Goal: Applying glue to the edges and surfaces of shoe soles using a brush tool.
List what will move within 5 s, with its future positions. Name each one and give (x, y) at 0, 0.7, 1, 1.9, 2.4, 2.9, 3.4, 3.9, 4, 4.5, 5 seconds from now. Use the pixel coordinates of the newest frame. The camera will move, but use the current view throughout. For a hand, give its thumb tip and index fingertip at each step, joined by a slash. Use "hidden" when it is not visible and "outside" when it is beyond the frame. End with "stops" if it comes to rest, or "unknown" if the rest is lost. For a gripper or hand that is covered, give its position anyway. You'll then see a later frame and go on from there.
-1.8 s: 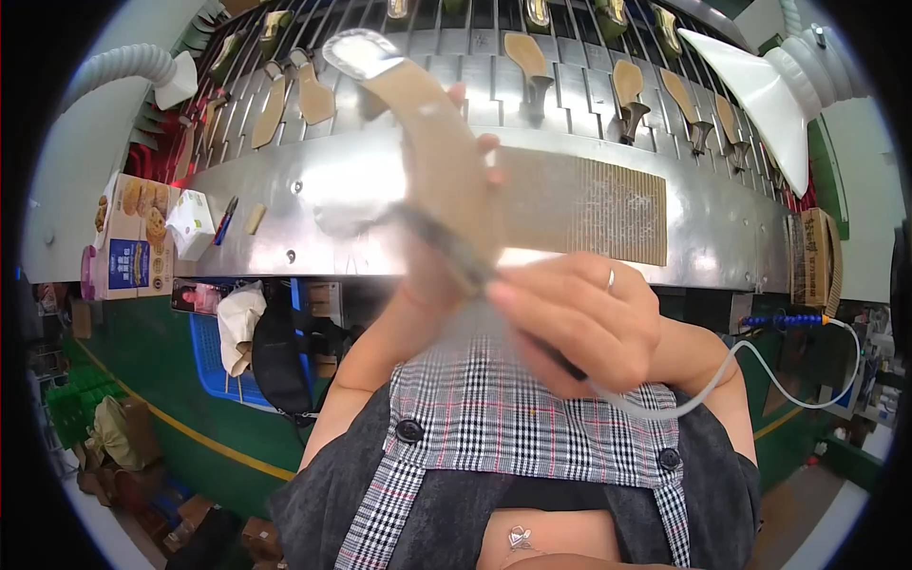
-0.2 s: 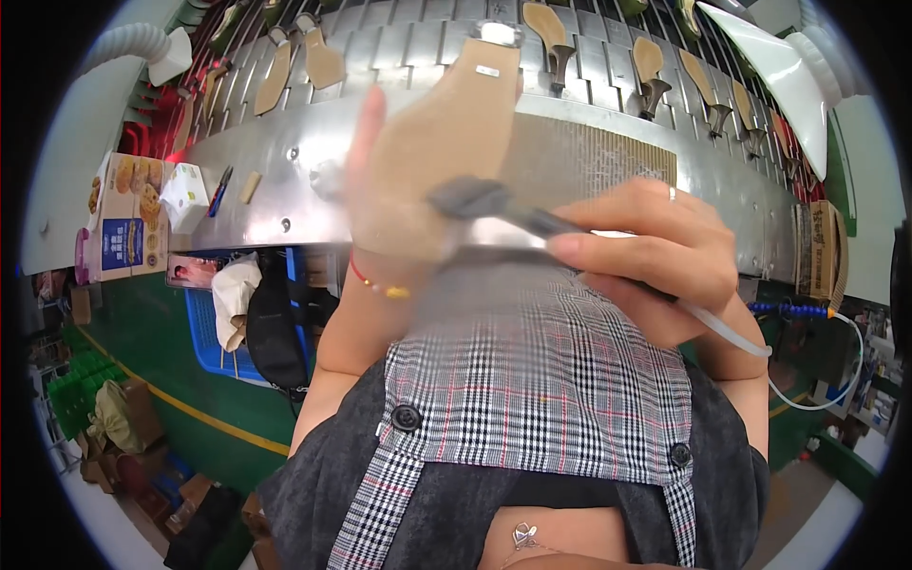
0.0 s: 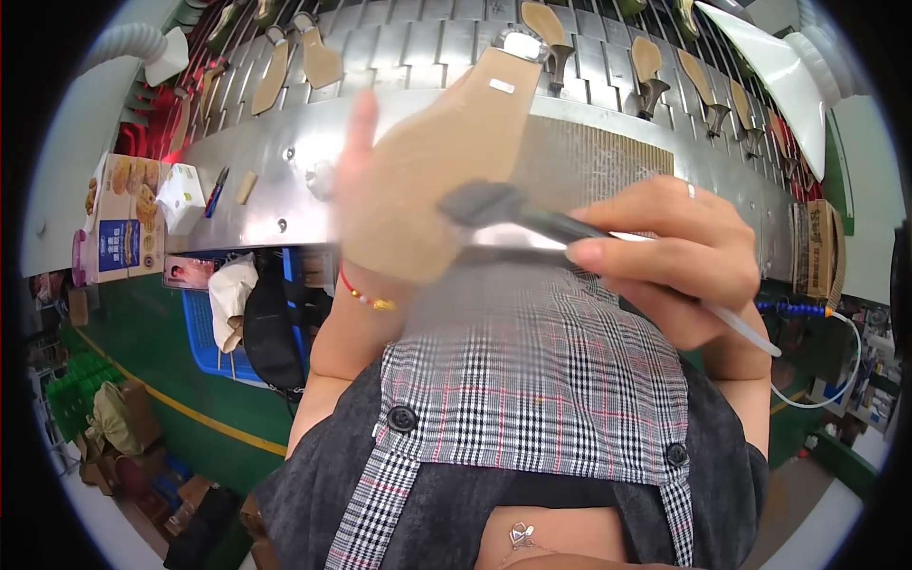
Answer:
black glue brush with hose: (559, 228) (610, 209) (622, 241) (622, 171) (550, 201) (543, 245) (575, 254) (574, 240) (576, 194) (579, 208) (569, 162)
tan high-heeled shoe sole: (449, 154) (445, 198) (447, 205) (424, 148) (438, 78) (457, 106) (475, 140) (461, 136) (454, 133) (440, 131) (441, 112)
left hand: (364, 100)/(480, 87) (322, 124)/(478, 113) (312, 133)/(471, 126) (417, 219)/(456, 148) (469, 185)/(461, 121) (474, 170)/(450, 138) (445, 213)/(422, 161) (420, 218)/(417, 157) (425, 222)/(419, 153) (402, 216)/(389, 144) (460, 178)/(437, 153)
right hand: (604, 298)/(582, 275) (660, 296)/(636, 270) (686, 295)/(662, 265) (676, 202)/(648, 166) (589, 237)/(578, 198) (595, 280)/(574, 249) (608, 290)/(600, 274) (607, 277)/(583, 253) (604, 265)/(581, 242) (614, 256)/(601, 232) (583, 190)/(582, 141)

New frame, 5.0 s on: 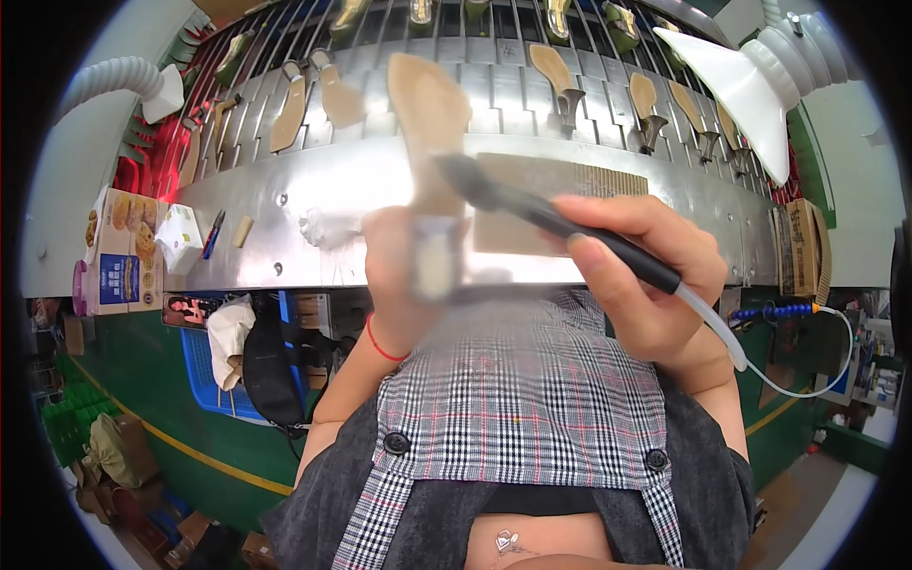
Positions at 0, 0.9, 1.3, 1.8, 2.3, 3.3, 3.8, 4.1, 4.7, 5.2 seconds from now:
black glue brush with hose: (559, 224) (600, 157) (619, 185) (603, 169) (639, 155) (605, 211) (597, 214) (614, 216) (602, 156) (485, 195)
tan high-heeled shoe sole: (432, 164) (409, 155) (423, 177) (400, 186) (369, 153) (492, 62) stops
tan high-heeled shoe sole: (339, 95) (339, 95) (339, 95) (339, 95) (339, 95) (339, 95) (336, 51) (262, 46) (203, 319) (389, 150)
left hand: (453, 231)/(432, 209) (426, 249)/(401, 215) (466, 263)/(430, 215) (457, 253)/(400, 194) (427, 216)/(394, 191) (446, 105)/(422, 92) (372, 83)/(361, 85) (392, 38)/(408, 26) (409, 170)/(449, 138) (375, 149)/(395, 96)
right hand: (572, 249)/(570, 203) (640, 210)/(628, 170) (657, 240)/(646, 199) (662, 217)/(645, 179) (667, 195)/(660, 161) (582, 249)/(585, 224) (580, 252)/(579, 229) (594, 244)/(592, 222) (635, 166)/(610, 153) (505, 231)/(492, 178)

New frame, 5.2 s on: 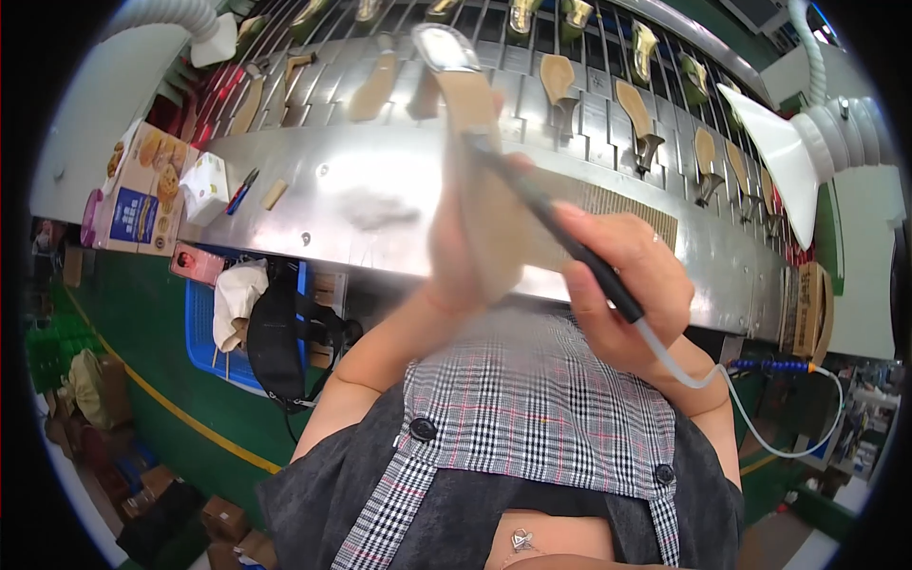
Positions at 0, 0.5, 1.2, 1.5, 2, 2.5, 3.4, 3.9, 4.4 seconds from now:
black glue brush with hose: (556, 228) (504, 306) (514, 316) (511, 332) (524, 338) (528, 331) (579, 230) (610, 222) (632, 205)
tan high-heeled shoe sole: (477, 164) (440, 178) (437, 168) (444, 172) (459, 188) (448, 207) (452, 226) (453, 230) (435, 231)
left hand: (454, 156)/(476, 107) (420, 170)/(420, 90) (392, 128)/(442, 91) (399, 127)/(462, 100) (414, 132)/(496, 119) (400, 136)/(504, 137) (382, 146)/(510, 154) (360, 160)/(485, 163) (364, 182)/(462, 188)
right hand: (564, 262)/(568, 215) (535, 328)/(525, 284) (554, 335)/(527, 309) (557, 343)/(528, 314) (566, 357)/(532, 338) (576, 341)/(542, 318) (634, 301)/(605, 260) (664, 280)/(637, 240) (671, 249)/(648, 212)

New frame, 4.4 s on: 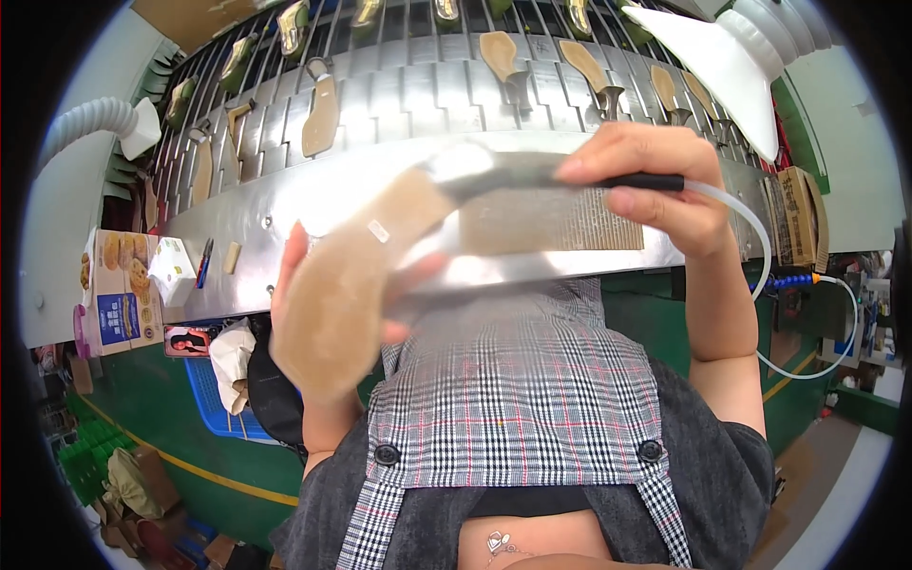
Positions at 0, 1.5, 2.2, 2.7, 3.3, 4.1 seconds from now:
black glue brush with hose: (556, 175) (511, 246) (553, 249) (565, 221) (441, 315) (540, 256)
tan high-heeled shoe sole: (363, 264) (420, 199) (411, 217) (384, 176) (363, 169) (416, 181)
left hand: (291, 232)/(381, 209) (419, 283)/(383, 220) (406, 317)/(382, 254) (420, 259)/(387, 217) (429, 234)/(385, 201) (441, 261)/(423, 210)
right hand: (616, 212)/(576, 178) (570, 320)/(539, 301) (607, 314)/(578, 295) (626, 255)/(589, 204) (484, 329)/(452, 293) (592, 301)/(548, 270)

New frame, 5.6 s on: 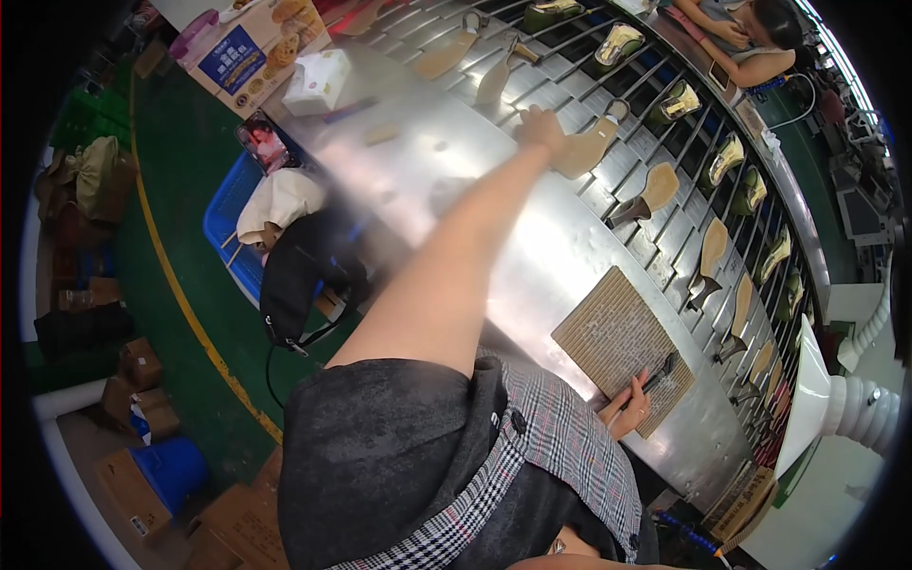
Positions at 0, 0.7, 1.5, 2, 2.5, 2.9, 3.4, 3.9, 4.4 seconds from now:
black glue brush with hose: (654, 379) (651, 380) (661, 371) (702, 370) (652, 376) (628, 389) (602, 396) (547, 402) (547, 410)
tan high-heeled shoe sole: (586, 147) (592, 145) (563, 320) (552, 350) (730, 506) (535, 377) (490, 328) (653, 465) (659, 467)
left hand: (568, 140)/(546, 119) (577, 150)/(566, 129) (600, 198)/(640, 198) (598, 241)/(633, 254) (595, 237)/(637, 220) (583, 226)/(609, 178) (571, 190)/(597, 146) (538, 176)/(601, 181) (537, 182)/(605, 202)
right hand: (629, 390)/(636, 378) (624, 390)/(635, 377) (640, 389)/(650, 375) (707, 400)/(703, 373) (644, 411)/(670, 376) (606, 432)/(632, 396) (603, 440)/(622, 399) (564, 431)/(574, 404) (559, 441)/(560, 417)

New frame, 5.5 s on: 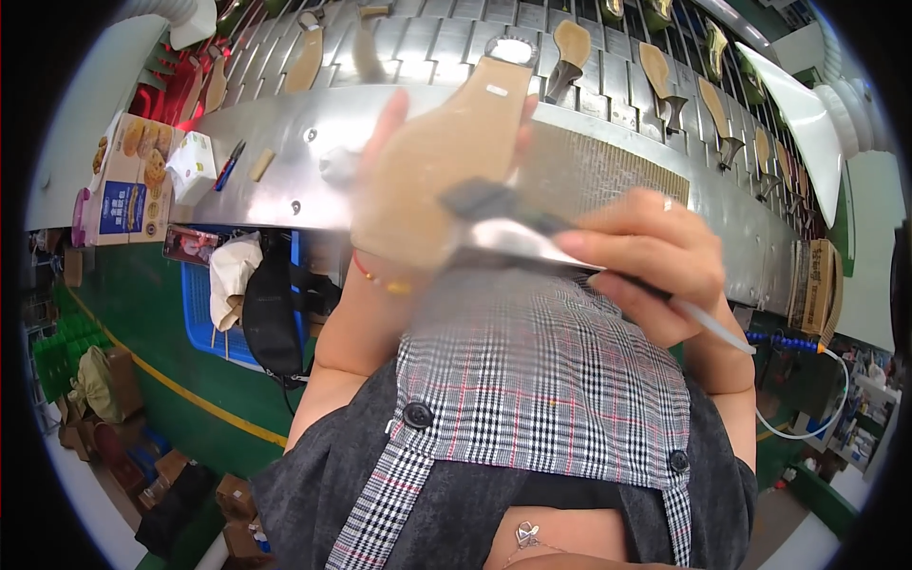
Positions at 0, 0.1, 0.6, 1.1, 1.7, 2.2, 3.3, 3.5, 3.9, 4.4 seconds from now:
black glue brush with hose: (553, 232) (554, 298) (582, 250) (611, 207) (649, 212) (584, 177) (563, 218) (580, 213) (596, 224) (600, 200)
tan high-heeled shoe sole: (449, 157) (452, 170) (442, 199) (437, 214) (437, 229) (458, 91) (498, 151) (501, 148) (501, 158) (474, 159)
left hand: (402, 97)/(503, 90) (398, 99)/(497, 99) (371, 109)/(500, 113) (342, 130)/(482, 137) (357, 148)/(482, 162) (505, 213)/(502, 134) (486, 231)/(478, 172) (471, 264)/(466, 168) (470, 265)/(462, 175) (451, 259)/(443, 177)
right hand: (598, 275)/(569, 241) (607, 313)/(574, 290) (638, 310)/(603, 281) (665, 284)/(638, 247) (717, 253)/(680, 206) (634, 220)/(616, 173) (627, 283)/(596, 253) (632, 292)/(604, 257) (630, 282)/(613, 251) (652, 273)/(645, 236)

